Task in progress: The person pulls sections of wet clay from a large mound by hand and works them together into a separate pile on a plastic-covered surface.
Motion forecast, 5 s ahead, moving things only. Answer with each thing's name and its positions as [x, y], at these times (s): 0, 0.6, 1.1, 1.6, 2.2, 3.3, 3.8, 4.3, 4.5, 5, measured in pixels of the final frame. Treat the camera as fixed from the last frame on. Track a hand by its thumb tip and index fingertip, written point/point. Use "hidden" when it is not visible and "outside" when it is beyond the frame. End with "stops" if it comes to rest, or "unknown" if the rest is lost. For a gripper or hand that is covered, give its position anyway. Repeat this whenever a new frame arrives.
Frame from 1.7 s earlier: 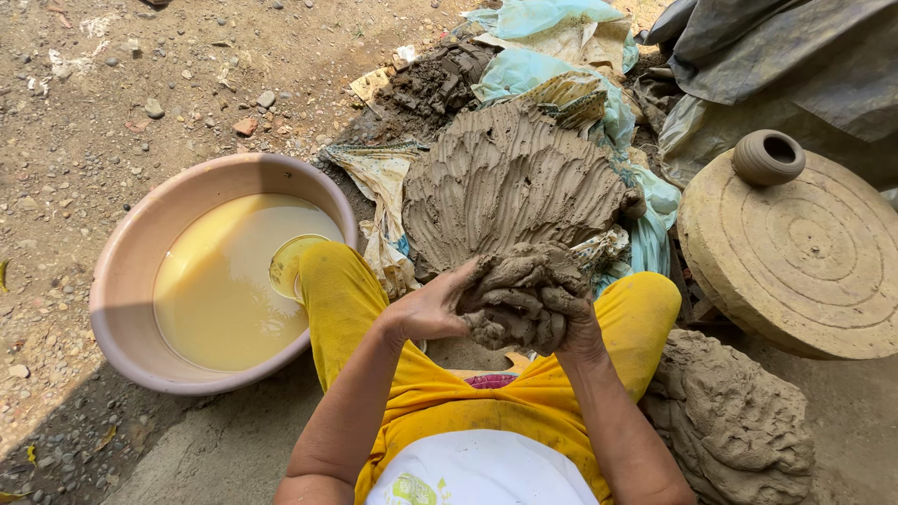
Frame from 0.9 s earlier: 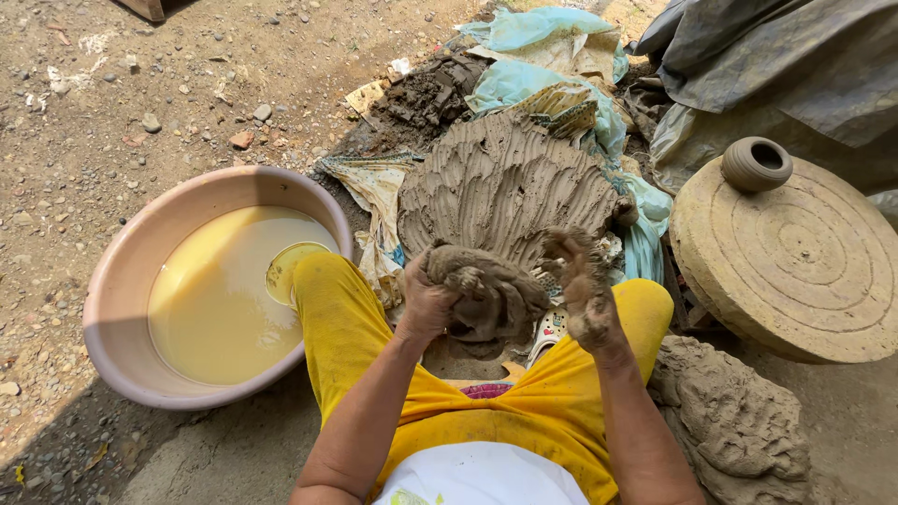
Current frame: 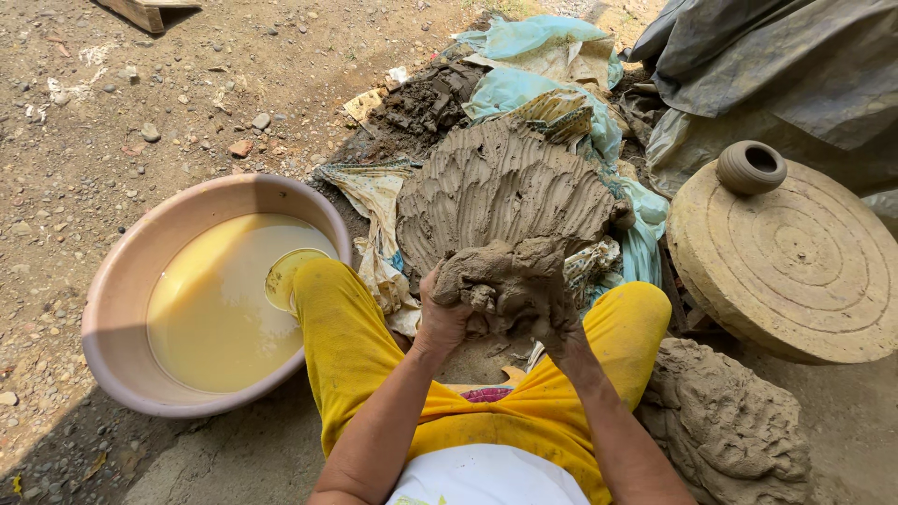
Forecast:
large lump of wet clay: [501, 285] [516, 301] [506, 287] [495, 302] [508, 290] [503, 303] [511, 306] [504, 310] [493, 306] [525, 289]
left hand: [491, 290]/[482, 261] [502, 289]/[498, 260] [459, 310]/[440, 252] [478, 297]/[473, 273] [459, 299]/[441, 221] [483, 299]/[480, 259] [482, 324]/[474, 266] [503, 333]/[498, 276] [485, 311]/[485, 271] [507, 304]/[465, 221]
right hand: [543, 317]/[556, 262] [502, 329]/[523, 288] [544, 288]/[542, 269] [541, 342]/[557, 264] [548, 283]/[557, 269] [532, 311]/[532, 284] [560, 321]/[584, 261] [569, 319]/[570, 308] [622, 287]/[637, 251] [534, 311]/[543, 284]

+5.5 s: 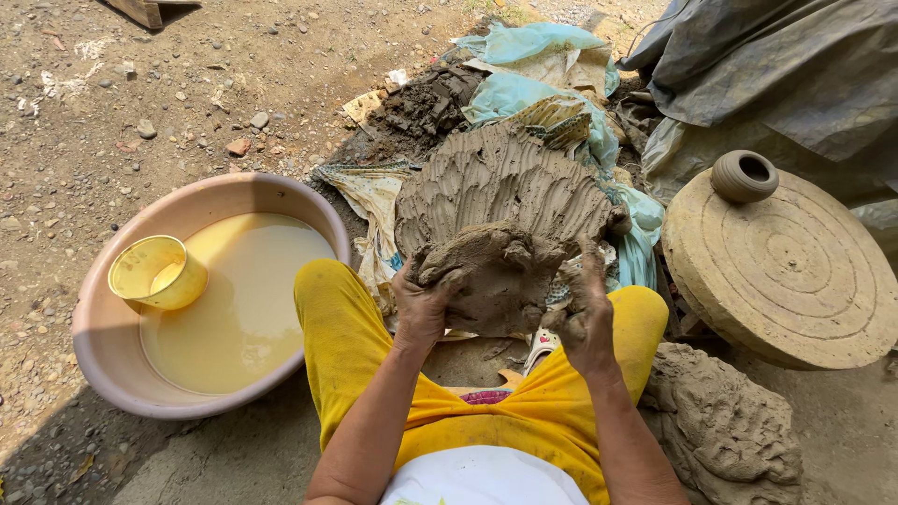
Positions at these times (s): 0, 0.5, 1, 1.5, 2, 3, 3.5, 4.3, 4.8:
large lump of wet clay: [491, 278] [502, 310] [489, 313] [498, 329] [505, 296] [503, 310] [507, 313] [501, 333] [516, 305]
left hand: [458, 279]/[448, 260] [480, 316]/[470, 270] [474, 299]/[469, 282] [495, 329]/[490, 291] [498, 331]/[460, 264] [482, 303]/[465, 274] [473, 303]/[482, 267] [488, 314]/[487, 280] [500, 319]/[444, 265]
right hand: [585, 309]/[574, 287] [516, 328]/[527, 292] [551, 327]/[544, 299] [520, 342]/[522, 301] [551, 302]/[541, 282] [541, 324]/[530, 296] [566, 310]/[555, 306] [544, 309]/[532, 303] [550, 311]/[544, 301]

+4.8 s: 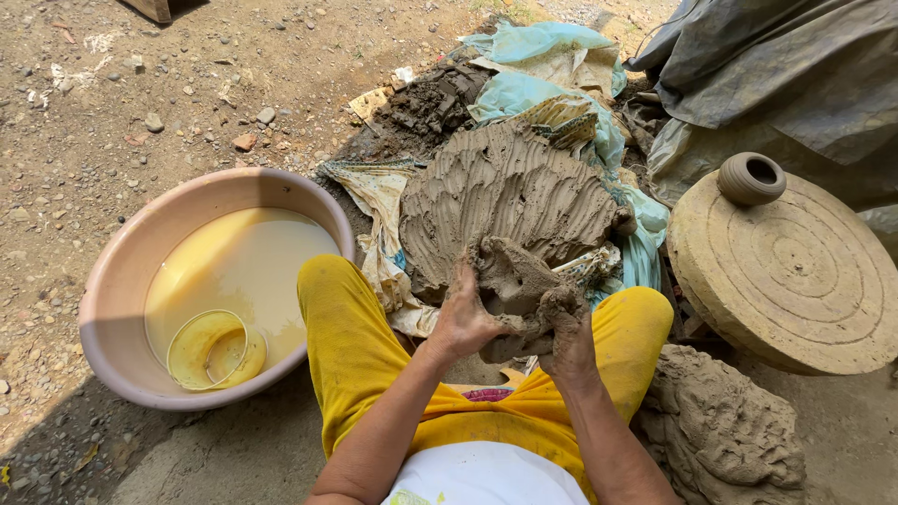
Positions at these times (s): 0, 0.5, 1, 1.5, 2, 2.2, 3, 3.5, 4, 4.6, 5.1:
large lump of wet clay: [519, 297] [513, 310] [530, 289] [481, 282] [497, 299] [491, 292] [517, 297] [518, 315] [523, 307] [522, 303] [530, 312]
left hand: [503, 312]/[448, 257] [495, 289]/[481, 258] [442, 283]/[446, 256] [442, 267]/[440, 238] [473, 283]/[471, 248] [472, 285]/[467, 246] [474, 312]/[471, 232] [495, 315]/[484, 270] [497, 296]/[490, 265] [498, 302]/[487, 253] [513, 310]/[507, 271]
right hand: [554, 304]/[548, 294] [547, 317]/[543, 296] [570, 307]/[567, 286] [558, 344]/[537, 282] [531, 312]/[535, 296] [550, 329]/[547, 286] [540, 323]/[541, 275] [573, 324]/[553, 266] [523, 355]/[542, 301] [576, 307]/[582, 289] [553, 346]/[550, 294]

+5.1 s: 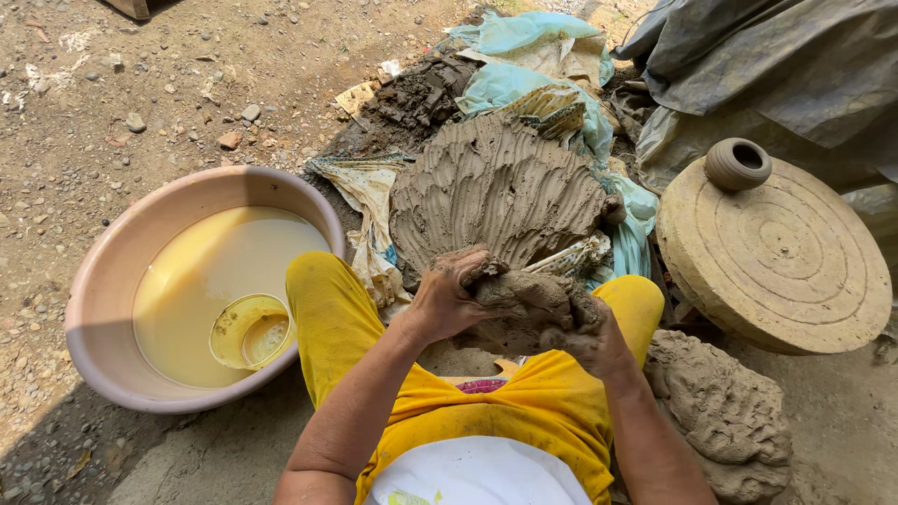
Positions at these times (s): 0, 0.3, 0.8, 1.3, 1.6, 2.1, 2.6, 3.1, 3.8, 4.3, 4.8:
large lump of wet clay: [522, 309] [524, 297] [525, 293] [542, 320] [557, 301] [551, 299] [543, 297] [543, 294] [538, 301] [530, 317] [532, 333]
left hand: [505, 308]/[498, 269] [443, 286]/[454, 208] [477, 280]/[474, 253] [498, 252]/[493, 202] [550, 328]/[498, 223] [519, 280]/[490, 237] [512, 335]/[465, 262] [519, 288]/[476, 249] [504, 275]/[482, 252] [500, 276]/[501, 257] [488, 270]/[481, 225]
right hand: [546, 343]/[542, 290] [569, 302]/[575, 278] [592, 325]/[587, 286] [622, 294]/[556, 257] [630, 297]/[573, 263] [625, 298]/[572, 267] [624, 300]/[567, 264] [625, 299]/[570, 263] [614, 312]/[564, 276] [610, 307]/[552, 276] [602, 321]/[539, 281]

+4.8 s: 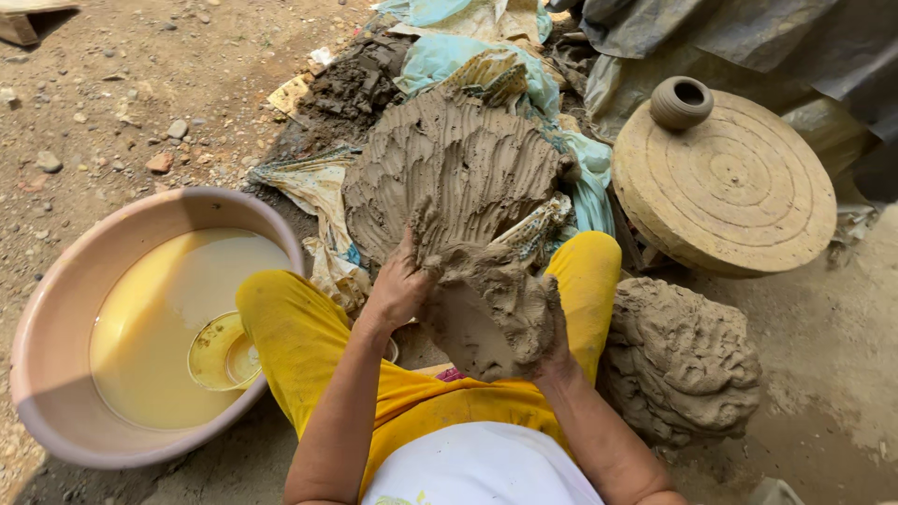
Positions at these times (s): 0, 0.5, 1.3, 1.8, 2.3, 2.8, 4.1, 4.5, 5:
large lump of wet clay: [488, 311] [566, 318] [669, 355] [675, 341] [675, 341] hidden hidden hidden hidden
muddy patterned plastic sheet: [537, 227] [537, 227] [537, 227] [537, 227] [537, 227] [482, 266] [509, 308] [505, 321] [490, 337]
left hand: [435, 256]/[422, 211] [425, 220]/[432, 179] [456, 178]/[458, 152] [346, 207]/[343, 191] [381, 208]/[377, 193] [336, 200]/[329, 189] [377, 210]/[372, 198] [380, 213]/[373, 201] [386, 221]/[379, 204]
right hand: [552, 289]/[487, 259] [611, 358]/[618, 290] [668, 382]/[704, 353] [754, 380]/[781, 363] [709, 226]/[720, 214] [515, 247]/[515, 226] [557, 204]/[563, 195] [585, 185]/[582, 181] [555, 191]/[558, 192]

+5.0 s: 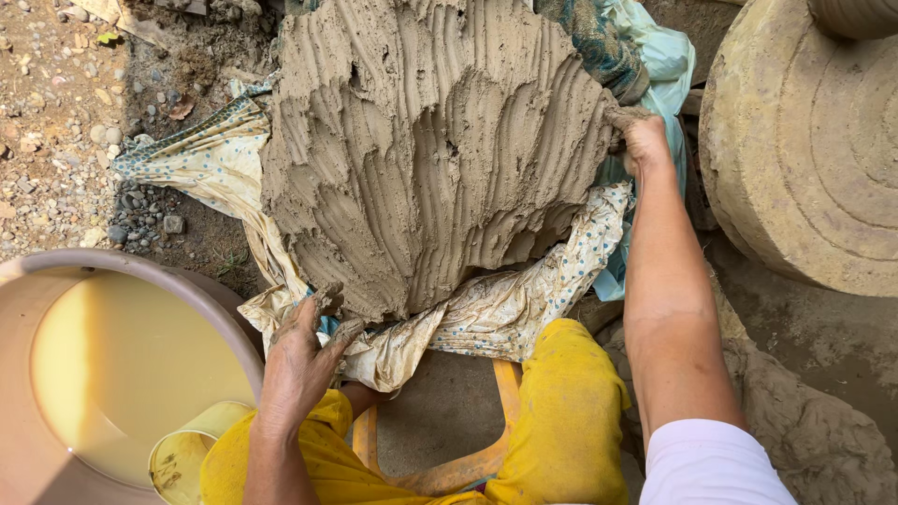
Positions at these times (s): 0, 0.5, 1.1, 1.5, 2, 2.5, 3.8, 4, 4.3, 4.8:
small piece of wet clay: [616, 122] [588, 174] [383, 280] [396, 298] [398, 284] [384, 305] [370, 317] [394, 311] [373, 306] [370, 303]
left hand: [348, 333]/[327, 297] [360, 344]/[332, 311] [379, 295]/[363, 275] [392, 311]/[379, 276] [381, 292]/[373, 262] [367, 291]/[356, 261] [373, 305]/[333, 263] [379, 299]/[360, 262] [342, 332]/[294, 278] [167, 386]/[220, 371]
right hand: [613, 114]/[617, 111] [564, 148]/[565, 145] [389, 281]/[383, 250] [412, 303]/[394, 274] [409, 278]/[404, 253] [378, 345]/[377, 284] [414, 350]/[372, 306] [399, 302]/[384, 275] [394, 291]/[388, 263] [376, 288]/[373, 278]

